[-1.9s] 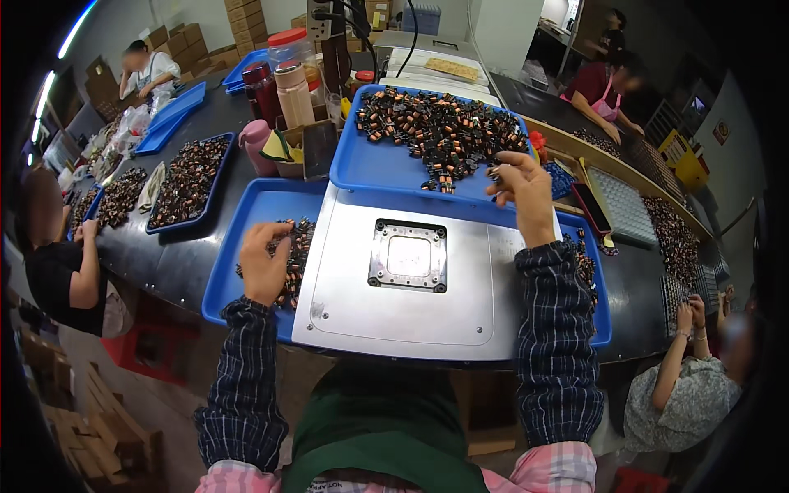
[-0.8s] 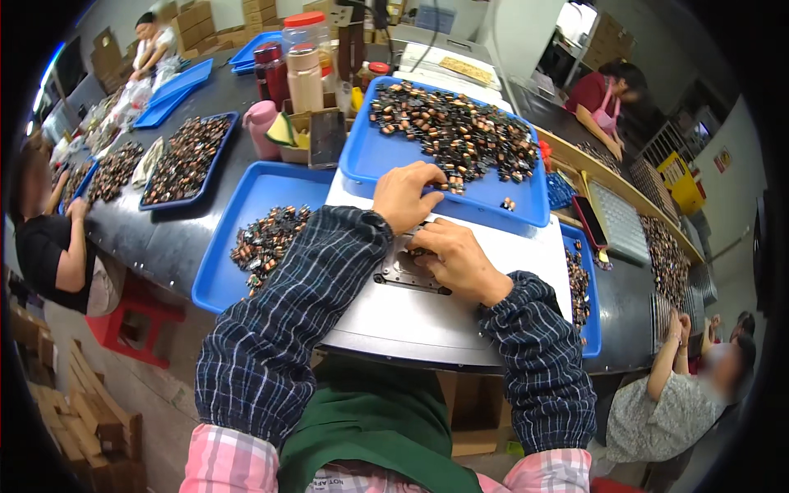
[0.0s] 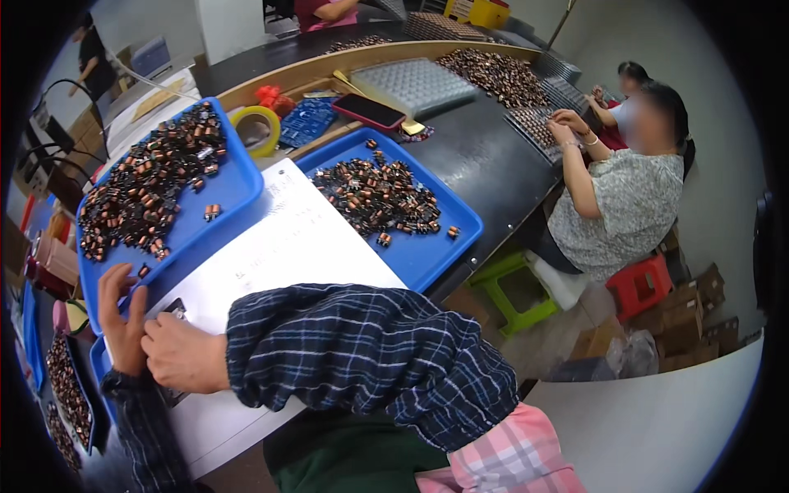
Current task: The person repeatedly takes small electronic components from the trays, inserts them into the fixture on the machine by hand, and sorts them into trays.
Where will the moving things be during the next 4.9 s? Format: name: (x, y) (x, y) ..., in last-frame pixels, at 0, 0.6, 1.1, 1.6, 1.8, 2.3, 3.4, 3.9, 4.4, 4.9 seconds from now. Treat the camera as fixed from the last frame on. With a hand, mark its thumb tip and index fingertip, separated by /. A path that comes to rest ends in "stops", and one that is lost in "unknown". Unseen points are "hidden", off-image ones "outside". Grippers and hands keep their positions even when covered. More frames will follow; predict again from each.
left hand: (130, 295)/(122, 273) (158, 478)/(149, 479) outside outside (250, 484)/(244, 486) (277, 452)/(273, 452) (277, 390)/(278, 385) (272, 478)/(273, 472) (272, 471)/(273, 466) (280, 466)/(279, 460)
right hand: (166, 371)/(167, 362) (173, 379)/(169, 364) (176, 374)/(174, 355) (183, 369)/(177, 354) (186, 371)/(178, 356) (187, 372)/(172, 355) (177, 363)/(172, 350) (160, 354)/(157, 346) (159, 363)/(162, 331) (166, 355)/(172, 330)

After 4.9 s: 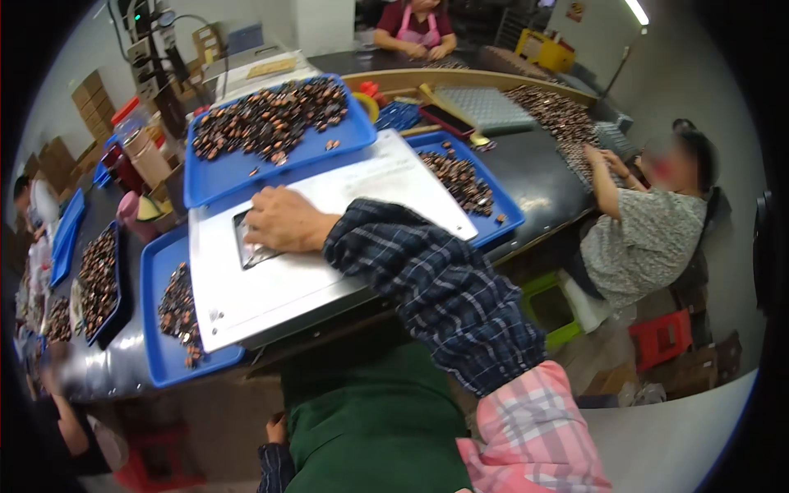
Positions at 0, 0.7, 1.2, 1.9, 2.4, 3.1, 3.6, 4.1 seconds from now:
black and copper coil component: hidden hidden hidden hidden (221, 164) (256, 206) (283, 238) hidden
black and copper coil component: (332, 145) (332, 145) (332, 145) (332, 145) (332, 145) (332, 145) (344, 146) (283, 222)
left hand: (285, 414)/(286, 409) (271, 422)/(263, 412) (214, 213)/(214, 200) (241, 168)/(241, 153) (229, 157)/(225, 145) (255, 216)/(256, 204) (278, 240)/(280, 228) (192, 260)/(188, 244)
right hand: (250, 241)/(263, 226) (259, 244)/(261, 233) (279, 235)/(269, 228) (284, 237)/(269, 230) (282, 240)/(271, 234) (330, 122)/(325, 120) (334, 139)/(340, 137) (284, 222)/(280, 215)

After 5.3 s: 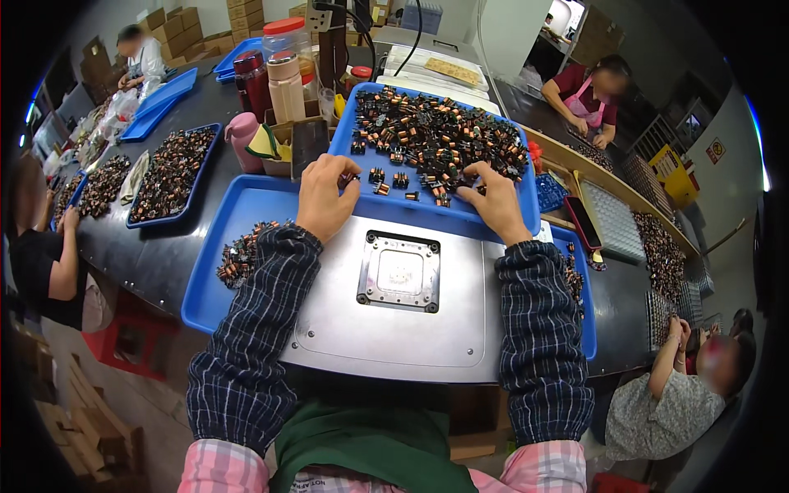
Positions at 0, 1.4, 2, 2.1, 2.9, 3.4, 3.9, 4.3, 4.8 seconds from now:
black and copper coil component: (346, 180) (403, 270) (252, 249) hidden hidden hidden hidden hidden hidden
black and copper coil component: (467, 182) (417, 244) (400, 270) (399, 270) hidden hidden hidden hidden hidden
black and copper coil component: (376, 176) (376, 176) (376, 176) (376, 176) (380, 173) (366, 179) (403, 272) (405, 273) (280, 242)
black and copper coil component: hidden hidden hidden hidden (440, 190) (488, 177) (488, 195) (430, 234) (405, 266)
left hand: (356, 183)/(353, 175) (396, 275)/(404, 266) (272, 242)/(271, 227) (278, 234)/(277, 219) (379, 176)/(381, 167) (378, 187)/(377, 172) (397, 274)/(408, 264) (397, 275)/(410, 267) (304, 237)/(307, 219)
right hand: (463, 186)/(469, 172) (422, 253)/(415, 237) (408, 273)/(398, 260) (404, 274)/(395, 263) (441, 196)/(448, 190) (495, 173)/(490, 174) (489, 173)/(482, 175) (434, 239)/(429, 228) (410, 266)/(405, 257)

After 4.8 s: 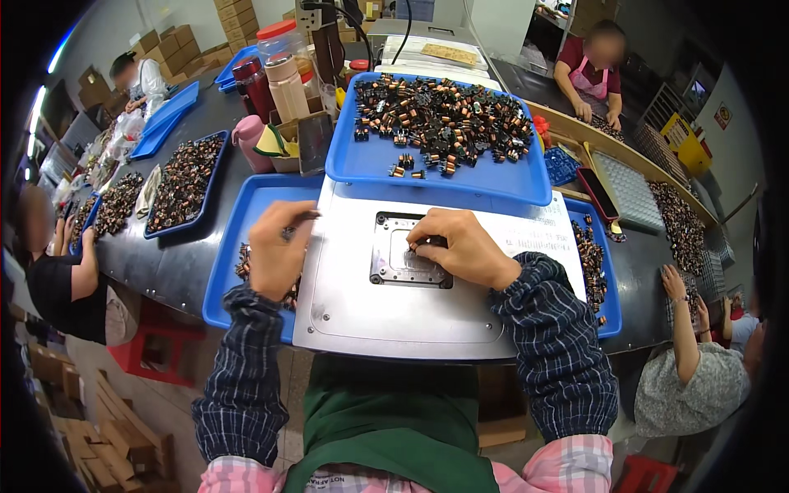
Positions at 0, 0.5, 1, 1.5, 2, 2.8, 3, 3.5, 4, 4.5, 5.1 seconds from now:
black and copper coil component: (415, 245) (418, 217) hidden hidden hidden hidden hidden hidden hidden hidden hidden
black and copper coil component: (406, 161) (406, 161) (406, 161) (406, 161) (406, 161) (406, 161) (412, 168) (400, 167) (396, 177) (414, 249) (415, 253)
black and copper coil component: (397, 171) (397, 171) (385, 156) (407, 228) (411, 250) hidden hidden hidden hidden hidden hidden
black and copper coil component: hidden hidden (459, 151) (482, 143) (428, 211) (415, 246) (409, 250) hidden hidden hidden hidden
black and copper coil component: hidden hidden hidden hidden hidden hidden hidden hidden hidden (498, 158) (442, 212)
left hand: (312, 226)/(314, 208) (383, 165)/(384, 152) (395, 165)/(393, 151) (405, 235)/(406, 221) (413, 252)/(413, 243) (362, 183)/(364, 166) (417, 171)/(417, 160) (402, 169)/(398, 160) (389, 187)/(395, 172) (408, 251)/(417, 240) (414, 247)/(425, 240)
right hand: (420, 245)/(414, 237) (429, 216)/(424, 209) (462, 150)/(466, 145) (479, 140)/(476, 143) (435, 213)/(436, 214) (419, 252)/(426, 243) (411, 253)/(421, 246) (560, 173)/(562, 174) (519, 157)/(519, 139) (496, 164)/(496, 147) (445, 218)/(433, 196)

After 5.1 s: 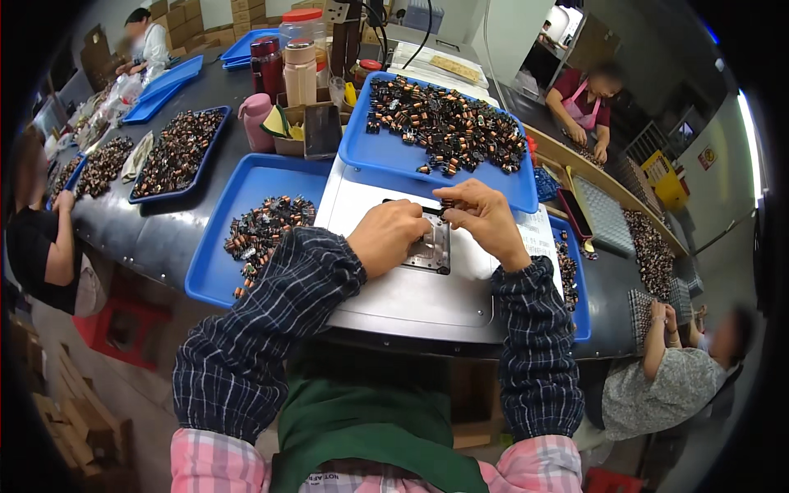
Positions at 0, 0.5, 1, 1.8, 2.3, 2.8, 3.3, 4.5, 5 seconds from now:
black and copper coil component: (444, 208) (434, 217) (411, 237) hidden hidden hidden hidden hidden hidden
black and copper coil component: (424, 170) (424, 170) (424, 170) (428, 170) (413, 197) (419, 240) hidden hidden hidden
black and copper coil component: hidden hidden hidden hidden (473, 172) (436, 194) (416, 232) hidden hidden
left hand: (414, 237)/(425, 232) (411, 232)/(419, 226) (282, 225)/(282, 211) (433, 180)/(433, 172) (411, 204)/(419, 195) (414, 240)/(420, 235) (296, 209)/(296, 198) (400, 147)/(395, 136) (398, 141)/(393, 140)
right hand: (446, 214)/(438, 193) (435, 217)/(436, 216) (412, 232)/(415, 227) (488, 156)/(483, 162) (473, 173)/(479, 168) (440, 203)/(441, 192) (420, 239)/(420, 228) (443, 206)/(438, 201) (461, 169)/(466, 162)

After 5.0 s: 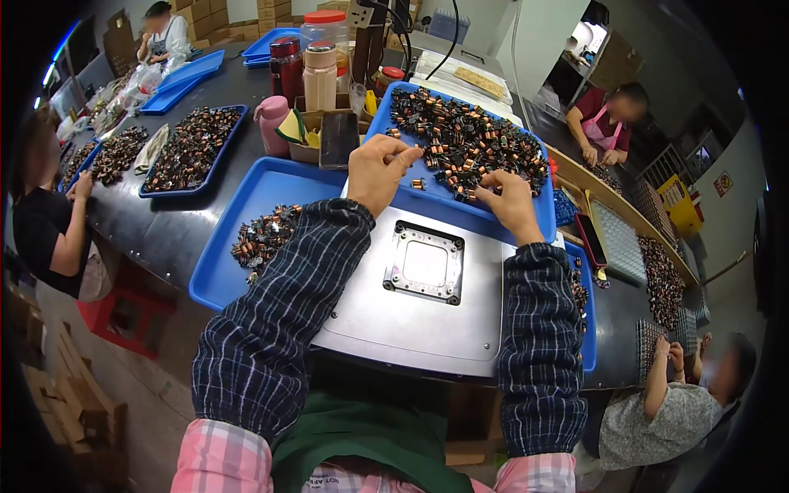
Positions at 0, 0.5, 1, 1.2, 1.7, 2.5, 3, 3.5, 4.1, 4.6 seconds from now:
black and copper coil component: (402, 157) (421, 252) (425, 267) (385, 232) hidden hidden hidden hidden hidden hidden
black and copper coil component: (482, 190) (513, 190) (454, 224) (432, 254) (427, 260) hidden hidden hidden hidden hidden
black and copper coil component: (418, 184) (418, 184) (418, 184) (418, 184) (418, 184) (418, 184) (415, 207) (431, 265) (280, 231) hidden
black and copper coil component: hidden hidden hidden hidden hidden hidden (470, 196) (479, 186) (424, 258) hidden
left hand: (417, 158)/(412, 156) (418, 255)/(426, 244) (420, 265)/(430, 257) (375, 238)/(388, 224) (388, 184)/(388, 169) (423, 190)/(426, 181) (416, 209)/(425, 202) (427, 264)/(436, 257) (303, 228)/(305, 215) (421, 227)/(426, 213)
right hand: (480, 190)/(486, 183) (520, 182)/(516, 180) (459, 228)/(458, 220) (440, 255)/(440, 244) (431, 262)/(434, 252) (491, 198)/(486, 185) (470, 198)/(478, 190) (477, 187)/(481, 189) (427, 261)/(424, 253) (482, 235)/(483, 226)

